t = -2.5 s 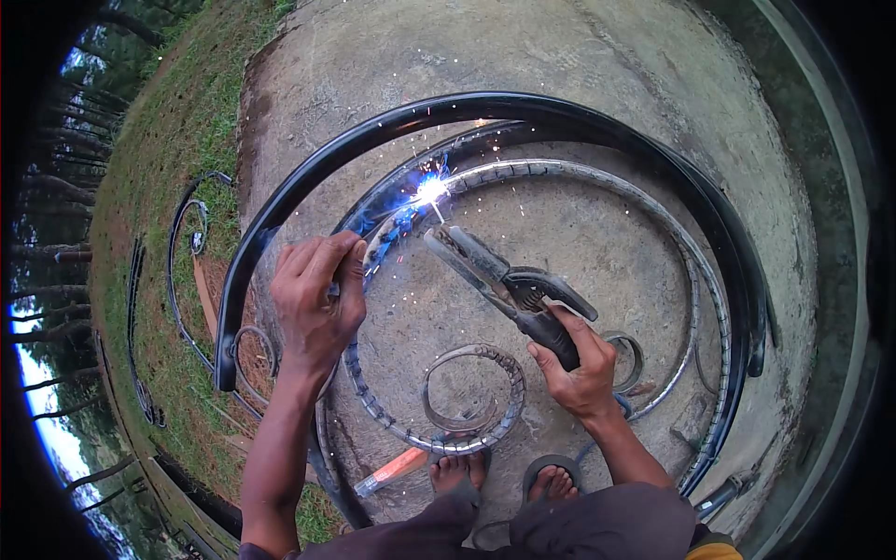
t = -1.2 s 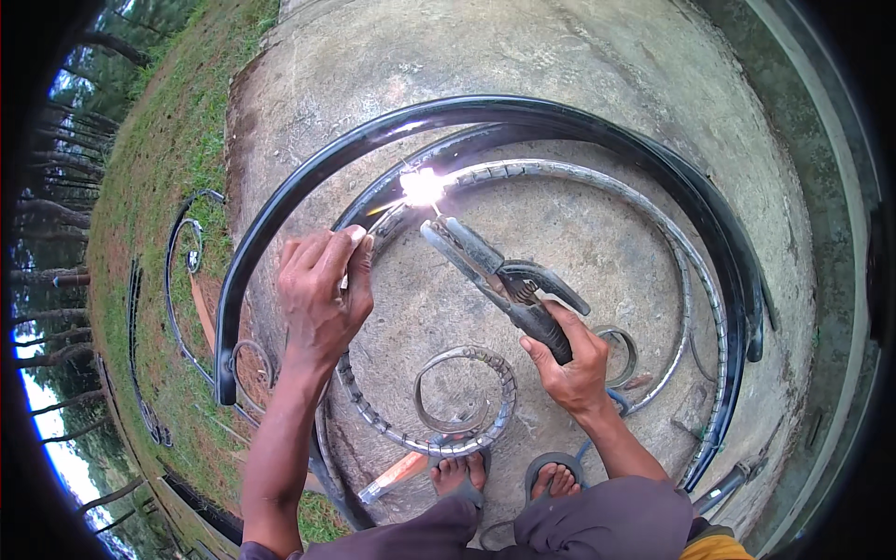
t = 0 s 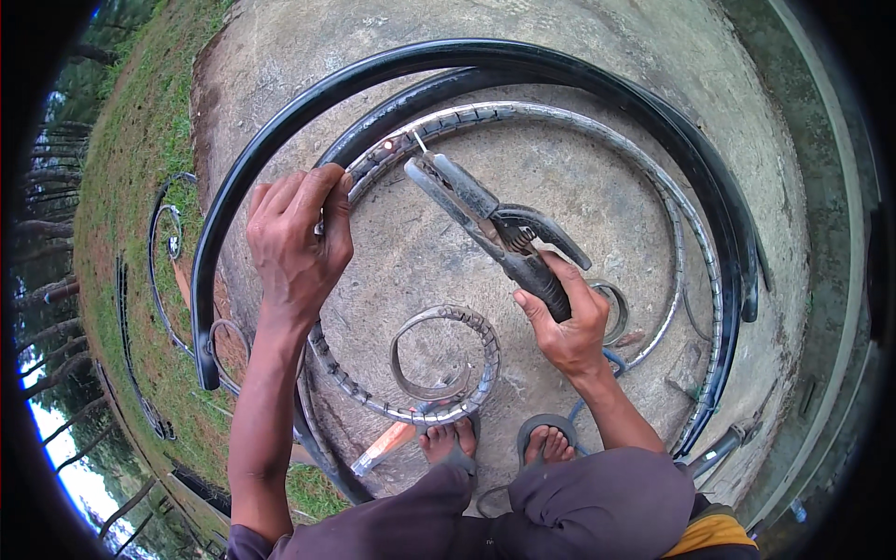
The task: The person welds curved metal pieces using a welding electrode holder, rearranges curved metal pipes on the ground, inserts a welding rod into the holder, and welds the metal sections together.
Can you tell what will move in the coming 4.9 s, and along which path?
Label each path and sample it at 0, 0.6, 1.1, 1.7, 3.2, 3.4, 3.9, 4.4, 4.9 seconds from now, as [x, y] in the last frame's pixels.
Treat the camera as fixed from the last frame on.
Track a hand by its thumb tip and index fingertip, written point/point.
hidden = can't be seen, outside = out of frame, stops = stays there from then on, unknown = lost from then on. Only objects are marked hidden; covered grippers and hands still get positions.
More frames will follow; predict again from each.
welding electrode holder: [497, 235] [490, 234] [489, 234] [484, 231] [494, 228] [493, 227] [521, 224] [512, 223] [505, 220]
thin metal welding rod: [368, 164] [372, 166] [372, 167] [373, 167] [393, 156] [391, 155] [395, 150] [411, 146] [409, 145]
left hand: [345, 185]/[341, 176] [347, 186]/[343, 178] [343, 192]/[339, 189] [349, 195]/[345, 191] [367, 179]/[365, 175] [369, 181]/[365, 172] [366, 169]/[361, 165] [387, 166]/[386, 162] [389, 168]/[385, 164]
right hand: [517, 294]/[540, 251] [513, 291]/[536, 247] [512, 292]/[535, 248] [507, 289]/[530, 245] [516, 286]/[541, 244] [516, 285]/[540, 243] [536, 285]/[565, 246] [531, 282]/[557, 243] [525, 279]/[550, 239]

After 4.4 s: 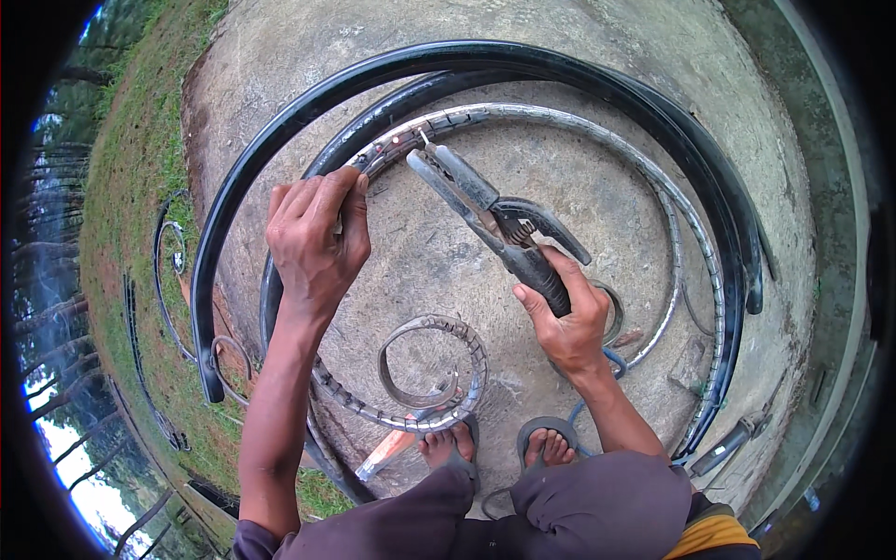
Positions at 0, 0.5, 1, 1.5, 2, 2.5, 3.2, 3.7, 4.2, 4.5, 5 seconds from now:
welding electrode holder: [496, 228] [488, 226] [490, 225] [499, 221] [502, 219] [501, 218] [500, 216] [519, 217] stops
thin metal welding rod: [382, 160] [380, 159] [385, 157] [388, 158] [397, 146] [401, 142] [404, 142] [417, 141] [422, 135] [420, 138] [417, 141]
left hand: [360, 181]/[359, 178] [362, 183]/[358, 180] [359, 187]/[355, 178] [359, 189]/[359, 178] [376, 168]/[372, 161] [381, 166]/[378, 163] [383, 168]/[380, 163] [395, 163]/[391, 156] [402, 160]/[401, 152] [398, 162]/[399, 155] [398, 169]/[396, 165]

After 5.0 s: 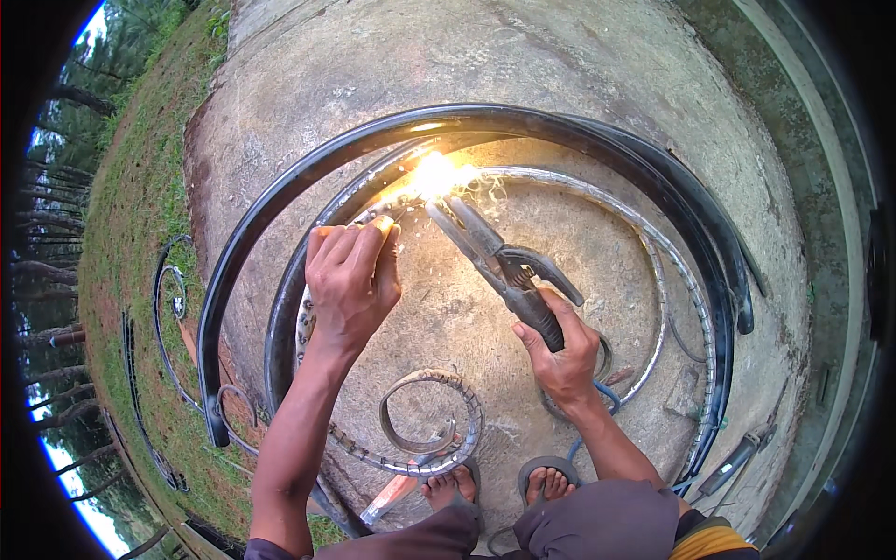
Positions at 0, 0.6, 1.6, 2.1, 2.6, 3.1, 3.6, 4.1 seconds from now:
welding electrode holder: [501, 270] [520, 266] [514, 262] [513, 262] [513, 264] [511, 264] [510, 263] [602, 299]
thin metal welding rod: [407, 207] [433, 198] [430, 200] [424, 200] [429, 198] [432, 199] [428, 202] [472, 209]
left hand: [391, 234]/[389, 231] [414, 217]/[412, 214] [415, 222]/[413, 217] [407, 223]/[408, 214] [412, 223]/[410, 220] [413, 222]/[412, 217] [401, 231]/[405, 218] [438, 236]/[439, 221]
right hand: [518, 325]/[543, 288] [531, 321]/[556, 287] [528, 318]/[552, 283] [528, 318]/[551, 285] [527, 321]/[551, 286] [525, 318]/[549, 284] [525, 320]/[547, 287] [606, 358]/[634, 329]

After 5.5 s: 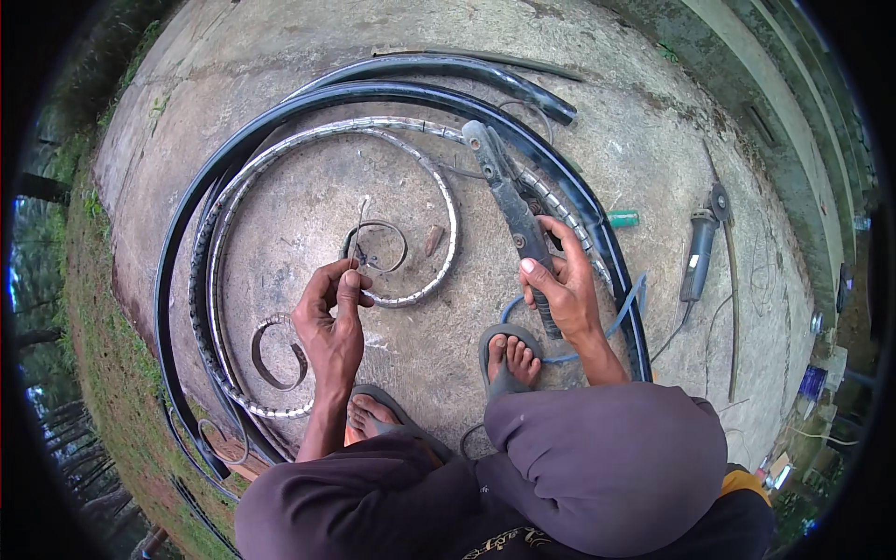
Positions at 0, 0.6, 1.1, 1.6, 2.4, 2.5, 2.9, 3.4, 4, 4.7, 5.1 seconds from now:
welding electrode holder: [515, 221] [495, 208] [489, 190] [484, 188] [483, 193] [484, 195] [481, 189] [482, 190] [503, 195] [494, 202] [493, 200]
thin metal welding rod: [360, 231] [411, 182] [421, 154] [427, 155] [428, 163] [429, 167] [428, 161] [428, 164] [438, 162] stops
left hand: [358, 271]/[359, 265] [406, 213]/[407, 210] [419, 188]/[417, 182] [422, 191]/[419, 185] [429, 199]/[424, 190] [430, 207]/[425, 195] [425, 196]/[423, 188] [428, 198]/[424, 189] [434, 195]/[432, 187] stops
right hand: [524, 263]/[537, 224] [511, 258]/[521, 224] [504, 240]/[520, 207] [498, 234]/[514, 202] [497, 238]/[513, 206] [498, 241]/[515, 206] [496, 234]/[513, 203] [494, 234]/[510, 203] [513, 238]/[530, 208] [506, 241]/[522, 211] [506, 243]/[522, 213]

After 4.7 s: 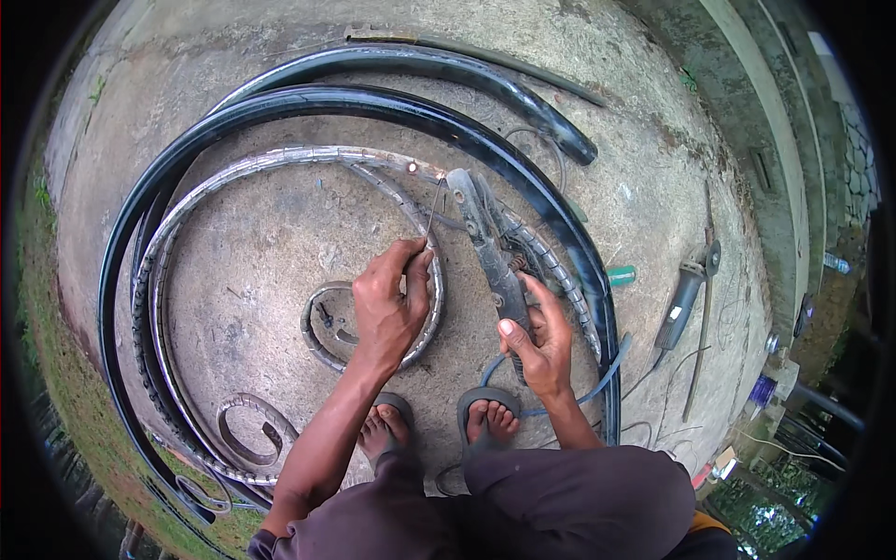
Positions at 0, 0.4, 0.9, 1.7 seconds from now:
welding electrode holder: [491, 260] [490, 256] [526, 271] [508, 263]
thin metal welding rod: [433, 213] [431, 208] [464, 229] [453, 211]
left hand: [426, 251]/[422, 238] [424, 250]/[421, 235] [448, 277]/[447, 266] [442, 251]/[440, 244]
right hand: [505, 319]/[523, 272] [504, 319]/[522, 273] [532, 333]/[551, 289] [519, 327]/[535, 282]

